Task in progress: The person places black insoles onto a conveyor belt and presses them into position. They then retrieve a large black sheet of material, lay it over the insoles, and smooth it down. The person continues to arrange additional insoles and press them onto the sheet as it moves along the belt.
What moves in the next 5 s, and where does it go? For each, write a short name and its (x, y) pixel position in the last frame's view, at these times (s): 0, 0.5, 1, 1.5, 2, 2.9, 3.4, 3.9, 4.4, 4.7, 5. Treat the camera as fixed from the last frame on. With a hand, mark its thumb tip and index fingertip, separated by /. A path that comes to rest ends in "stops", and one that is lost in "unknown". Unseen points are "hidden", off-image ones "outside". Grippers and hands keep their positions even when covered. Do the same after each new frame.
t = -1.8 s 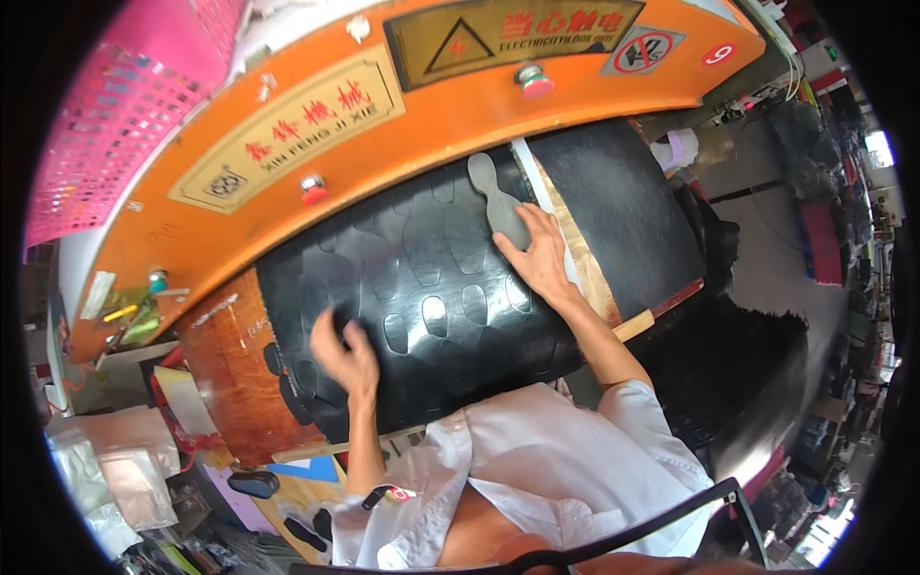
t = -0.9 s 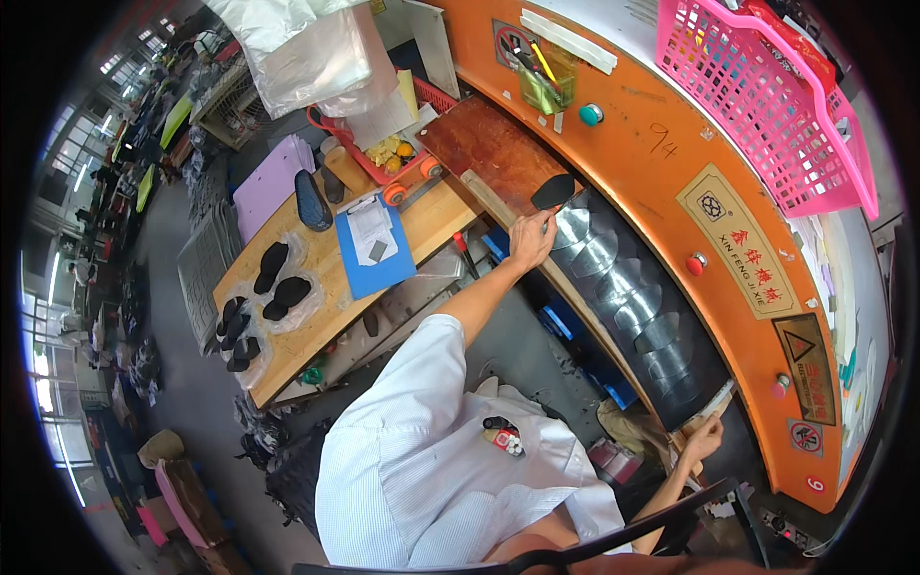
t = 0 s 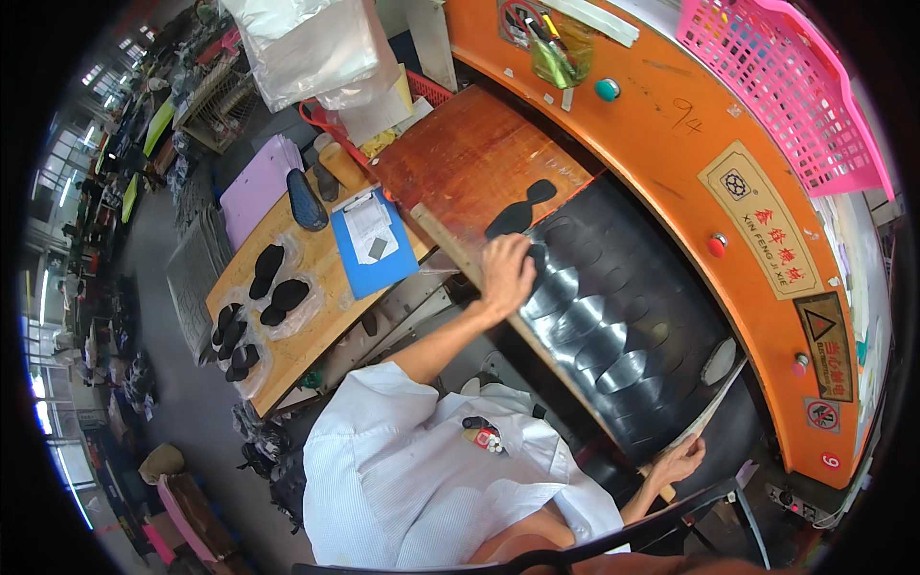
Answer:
gray insole-shaped cutting die: (719, 361) (681, 389) (701, 445) (724, 433) stops
large glossy black die-cut sheet: (621, 316) (599, 334) (599, 334) (612, 332) (620, 327) (615, 323) (624, 318) (610, 316) (620, 323) stops
reddish wooden sliding cutting board: (604, 302) (595, 326) stops
stack of black cut insoles: hidden hidden hidden hidden hidden (666, 376) (672, 355) (643, 350) (638, 366) (654, 353) (695, 287)
left hand: (536, 263)/(537, 244) (655, 403)/(675, 380) (660, 386)/(679, 362) (688, 358)/(700, 334) (636, 421)/(672, 418) (658, 365)/(684, 373) (669, 365)/(677, 368) (626, 346)/(658, 360) (619, 359)/(652, 374) (644, 349)/(661, 355) (699, 296)/(695, 303)
right hand: (690, 432)/(696, 436) (659, 404)/(686, 406) (685, 451)/(691, 457) (631, 458)/(627, 452) (624, 443)/(620, 435) (624, 414)/(622, 410) (639, 413)/(626, 392) (604, 376)/(608, 368) (622, 392)/(622, 379) (629, 394)/(616, 389) (612, 373)/(613, 378)

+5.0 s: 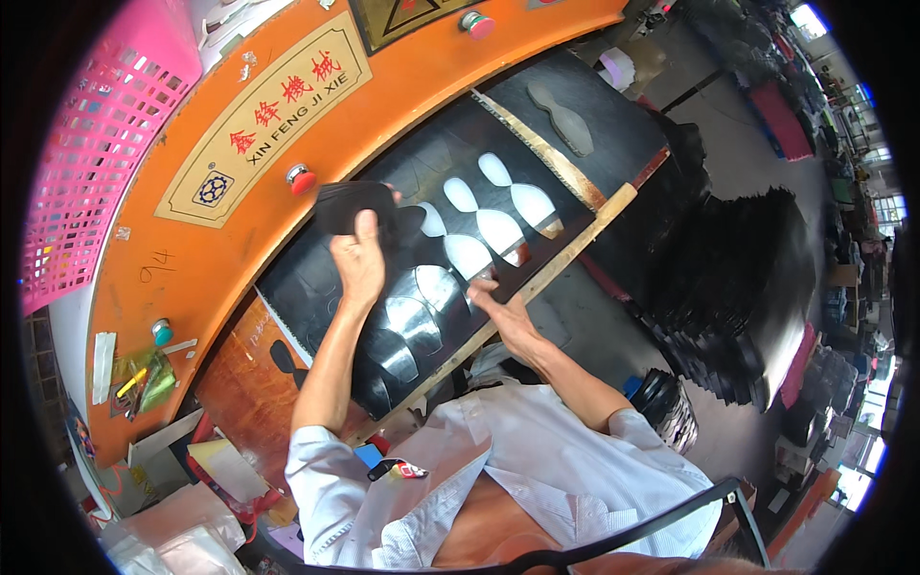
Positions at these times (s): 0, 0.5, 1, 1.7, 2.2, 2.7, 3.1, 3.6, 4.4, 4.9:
large glossy black die-cut sheet: (424, 252) (424, 251) (427, 253) (416, 253) (412, 253) (411, 256) (412, 259) (409, 258) (403, 249) (415, 257)
stack of black cut insoles: (362, 210) (425, 281) (289, 273) (364, 283) (371, 332) (331, 315) (322, 358) (344, 363) (323, 349) (247, 366)
left hand: (370, 210)/(384, 200) (419, 309)/(441, 266) (318, 262)/(322, 237) (379, 298)/(380, 272) (372, 362)/(385, 318) (347, 326)/(344, 299) (326, 365)/(336, 341) (360, 404)/(361, 354) (342, 386)/(340, 339) (247, 369)/(253, 351)
right hand: (469, 293)/(479, 275) (464, 302)/(453, 299) (441, 326)/(440, 324) (441, 318)/(423, 333) (414, 364)/(408, 347) (419, 348)/(405, 357) (392, 397)/(388, 377) (387, 384)/(371, 374) (365, 372)/(344, 351) (390, 393)/(391, 403)

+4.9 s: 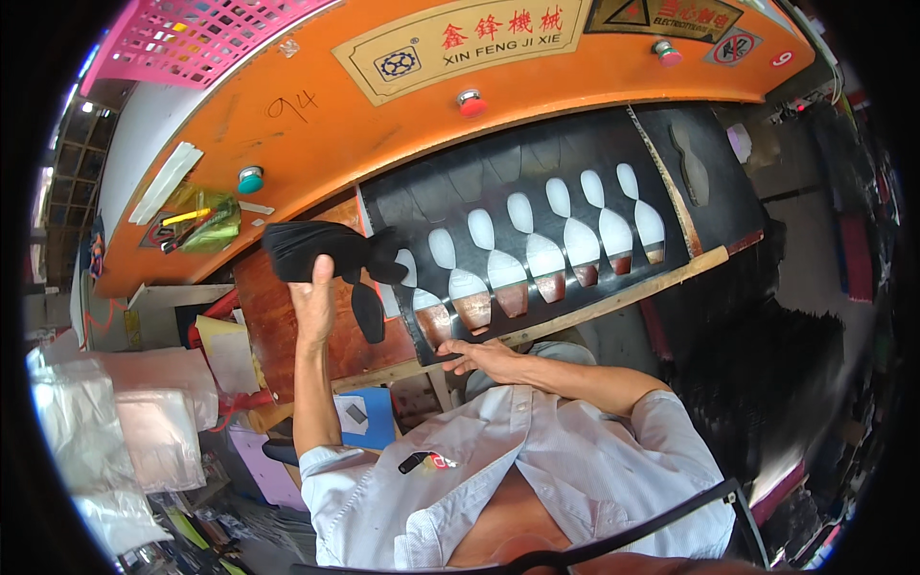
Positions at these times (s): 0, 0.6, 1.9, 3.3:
stack of black cut insoles: (328, 252) (507, 291) (509, 234) (502, 233)
left hand: (329, 254)/(340, 240) (496, 336)/(493, 297) (537, 243)/(519, 218) (505, 253)/(496, 236)
right hand: (444, 344)/(437, 355) (495, 281)/(488, 274) (538, 237)/(532, 208) (518, 241)/(509, 223)

